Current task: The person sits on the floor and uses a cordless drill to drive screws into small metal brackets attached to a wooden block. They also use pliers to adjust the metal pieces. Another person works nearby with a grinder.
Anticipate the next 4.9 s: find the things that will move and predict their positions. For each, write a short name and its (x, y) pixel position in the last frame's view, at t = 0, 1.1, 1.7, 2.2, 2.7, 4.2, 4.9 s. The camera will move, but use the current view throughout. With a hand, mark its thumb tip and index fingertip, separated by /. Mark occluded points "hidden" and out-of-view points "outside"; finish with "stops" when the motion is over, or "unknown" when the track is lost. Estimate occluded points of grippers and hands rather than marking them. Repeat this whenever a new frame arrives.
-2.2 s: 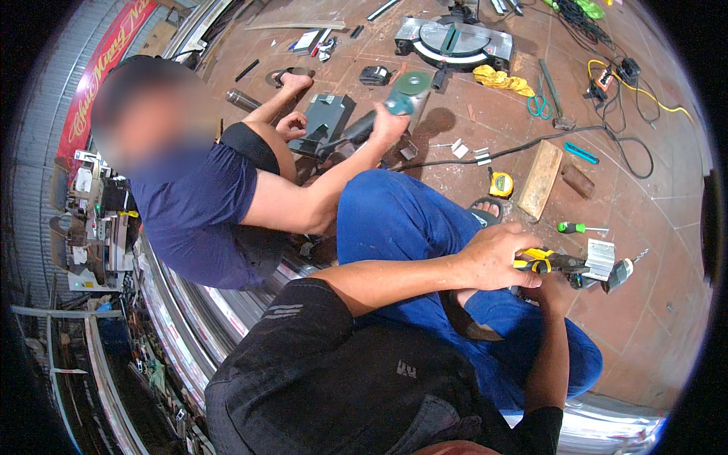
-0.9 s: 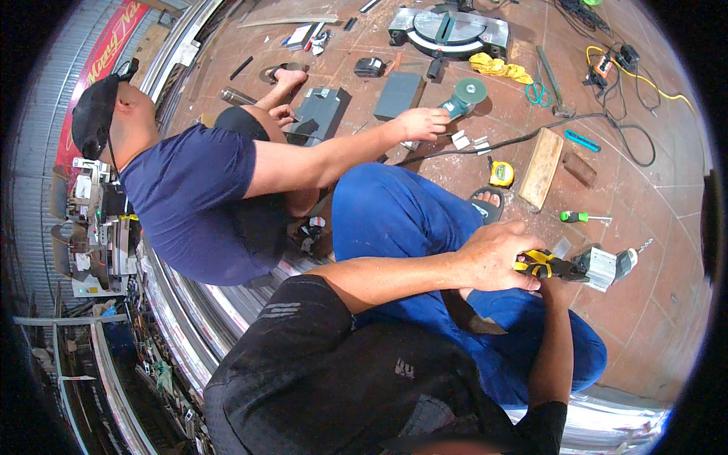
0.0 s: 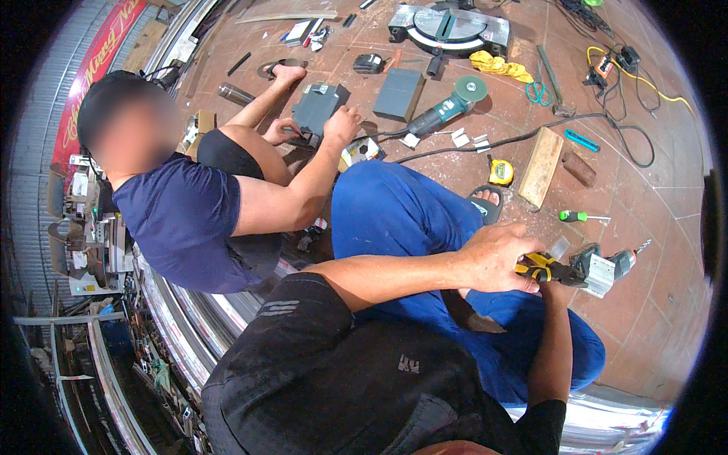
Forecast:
small aluminium bracket: (599, 275) (597, 283) (597, 284) (597, 285) (596, 288) stops
right hand: (537, 263)/(546, 250) (536, 261)/(542, 249) (535, 260)/(541, 248) (536, 260)/(541, 248) (536, 260)/(541, 249) (531, 261)/(534, 252) (527, 260)/(528, 252)

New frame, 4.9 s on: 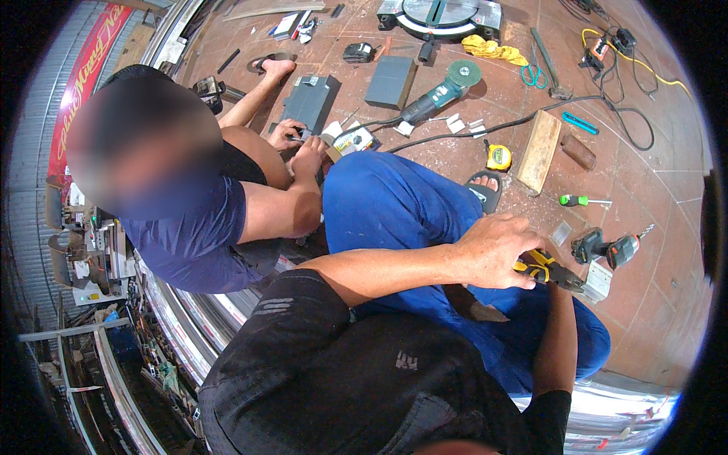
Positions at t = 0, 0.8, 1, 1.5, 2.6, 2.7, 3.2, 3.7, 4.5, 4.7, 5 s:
yellow-handled pliers: (544, 268) (543, 271) (543, 271) (541, 272) (543, 273) (541, 274) (543, 274) (549, 256) (489, 96) (388, 13) (447, 142)
small aluminium bracket: (597, 282) (595, 284) (594, 284) (594, 285) (592, 288) (592, 287) (592, 289) (603, 246) (518, 5) (491, 63) (471, 105)
right hand: (528, 247)/(529, 239) (525, 249)/(525, 242) (525, 250)/(524, 243) (523, 251)/(522, 245) (522, 255)/(521, 243) (523, 254)/(523, 243) (523, 253)/(523, 244) (518, 254)/(520, 246) (516, 247)/(520, 254) (515, 249)/(520, 260) (524, 256)/(534, 264)

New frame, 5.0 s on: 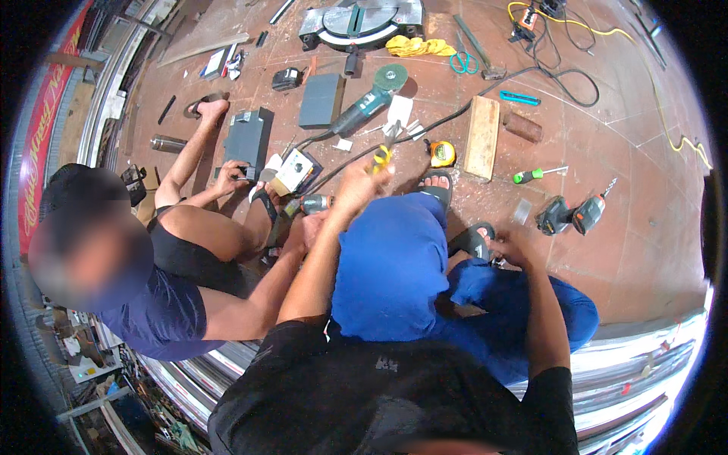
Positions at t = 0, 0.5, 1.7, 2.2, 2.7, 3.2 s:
yellow-handled pliers: (383, 155) (390, 196) (386, 206) stops
small aluminium bracket: (399, 111) (391, 166) (391, 178) stops
left hand: (392, 172)/(386, 175) (391, 201)/(405, 206) (420, 227)/(421, 218) (544, 284)/(548, 233) (520, 305)/(519, 281) (524, 318)/(516, 316)
right hand: (489, 243)/(502, 248) (490, 243)/(496, 244) (493, 239)/(500, 250) (485, 251)/(488, 250) (486, 251)/(487, 246) (486, 248)/(488, 242)

